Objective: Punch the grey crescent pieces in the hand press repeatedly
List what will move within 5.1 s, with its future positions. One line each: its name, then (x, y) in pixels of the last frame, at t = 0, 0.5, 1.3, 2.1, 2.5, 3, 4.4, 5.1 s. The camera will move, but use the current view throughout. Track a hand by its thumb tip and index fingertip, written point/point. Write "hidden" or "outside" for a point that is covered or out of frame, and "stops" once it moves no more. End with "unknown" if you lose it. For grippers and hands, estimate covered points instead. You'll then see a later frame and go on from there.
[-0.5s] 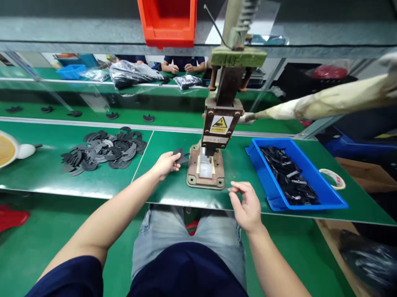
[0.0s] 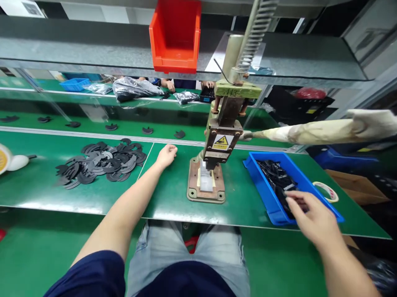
tape-wrapped press lever: (316, 132) (316, 132) (316, 132) (316, 132) (316, 132) (293, 175) (254, 175) (254, 177)
small black clip: hidden hidden (232, 203) (217, 219) (205, 187) (200, 174) (205, 174) (205, 174)
left hand: (178, 149)/(176, 149) (165, 189)/(164, 190) (203, 214)/(203, 201) (215, 225)/(218, 216) (198, 190)/(200, 189) (198, 179)/(201, 178) (130, 161)/(129, 161) (205, 169)/(198, 169)
right hand: (284, 200)/(284, 195) (273, 191)/(278, 190) (241, 208)/(236, 193) (221, 222)/(228, 203) (239, 198)/(254, 170) (294, 188)/(277, 179) (250, 215)/(257, 218) (234, 211)/(235, 197)

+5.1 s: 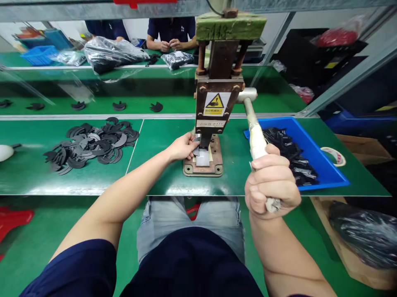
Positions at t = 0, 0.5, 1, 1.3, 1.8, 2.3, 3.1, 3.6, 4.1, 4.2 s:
tape-wrapped press lever: (258, 144) (258, 142) (256, 139) (253, 138) (252, 141) (252, 142) (249, 142) (248, 140) outside outside
small black clip: (203, 149) (203, 149) (203, 149) (203, 149) (203, 149) (203, 149) (203, 149) (203, 149) (194, 152) (203, 174)
grey crescent piece: (195, 148) (198, 149) (198, 147) (198, 147) (198, 147) (198, 147) (198, 147) (198, 147) (192, 152) (195, 173)
grey crescent piece: hidden hidden hidden hidden hidden (171, 144) (191, 145) (191, 148) (183, 153) (186, 173)
left hand: (202, 143)/(195, 143) (204, 145)/(197, 144) (148, 148)/(147, 145) (122, 145)/(122, 135) (121, 142)/(122, 139) (174, 146)/(169, 143) (197, 146)/(190, 146) (200, 147)/(190, 148) (191, 150)/(181, 155) (191, 173)/(181, 178)
right hand: (231, 185)/(233, 169) (254, 191)/(254, 192) (259, 179)/(268, 179) (254, 187)/(266, 185) (251, 191)/(260, 188) (252, 189)/(257, 191) (252, 189)/(266, 190) (253, 187)/(265, 190) (251, 139)/(262, 120) (206, 177)/(209, 167)

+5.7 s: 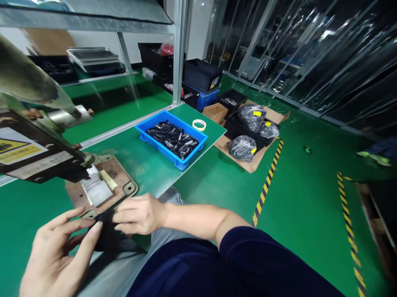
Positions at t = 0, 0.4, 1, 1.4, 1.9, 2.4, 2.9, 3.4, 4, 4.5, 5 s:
small black clip: (115, 219) (112, 226) (13, 272) outside outside stops
grey crescent piece: (109, 231) (104, 232) outside outside outside stops
grey crescent piece: (104, 231) (94, 236) outside outside outside stops
small black clip: hidden hidden hidden hidden hidden hidden (135, 170) (98, 222) (91, 217) (90, 179) (92, 176)
right hand: (114, 233)/(113, 221) (112, 236)/(116, 226) (113, 228)/(105, 226) (145, 182)/(138, 179) (173, 144)/(172, 138) (165, 136)/(169, 132) (136, 174)/(123, 161) (102, 224)/(73, 216) (107, 215)/(73, 209) unknown

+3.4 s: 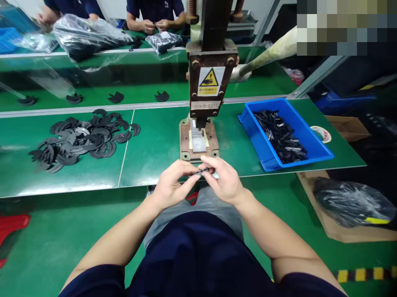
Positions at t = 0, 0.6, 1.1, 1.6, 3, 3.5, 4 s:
tape-wrapped press lever: (285, 45) (285, 45) (337, 28) hidden hidden (253, 122) (253, 119)
small black clip: (203, 171) (197, 163) (197, 135) stops
grey crescent piece: hidden hidden hidden hidden (184, 133) (193, 134) (193, 135)
left hand: (197, 178)/(199, 172) (197, 167)/(196, 161) (192, 135)/(194, 135) (190, 136)/(194, 134) (190, 132)/(182, 129) (201, 131)/(191, 131) (201, 133)/(196, 131)
right hand: (204, 174)/(202, 157) (212, 171)/(209, 154) unknown

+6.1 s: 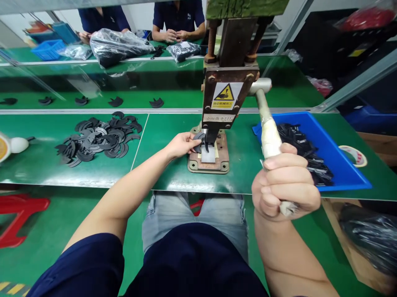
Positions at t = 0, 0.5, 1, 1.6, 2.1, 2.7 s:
tape-wrapped press lever: (270, 139) (270, 139) (386, 33) stops
small black clip: (208, 144) (208, 144) (202, 147) (211, 175) (208, 175) (191, 156)
grey crescent piece: (207, 144) (207, 144) (199, 147) (205, 174) (203, 174) (187, 157)
grey crescent piece: (198, 141) (197, 142) (187, 148) (189, 176) (192, 174) (181, 158)
left hand: (204, 141)/(195, 143) (206, 143)/(196, 143) (198, 143)/(188, 148) (203, 171)/(192, 172) (202, 167)/(191, 165) (188, 152)/(185, 156)
right hand: (266, 196)/(265, 194) (265, 191)/(265, 194) (308, 120)/(368, 76) (199, 177)/(203, 171) (206, 178)/(205, 174) (223, 173)/(223, 161)

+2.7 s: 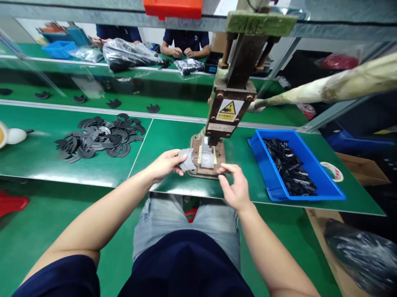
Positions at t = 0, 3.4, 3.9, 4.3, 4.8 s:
small black clip: (193, 160) (178, 105) stops
grey crescent piece: (189, 160) (178, 106) stops
grey crescent piece: (185, 160) (178, 106) stops
pile of grey crescent pieces: (99, 137) (94, 136) (102, 134) (106, 136) (115, 143)
left hand: (191, 156)/(187, 160) (146, 144)/(142, 137) (129, 129)/(121, 125) (152, 147)/(147, 136) (178, 169)/(179, 157)
right hand: (220, 178)/(221, 166) (286, 161)/(290, 157) unknown

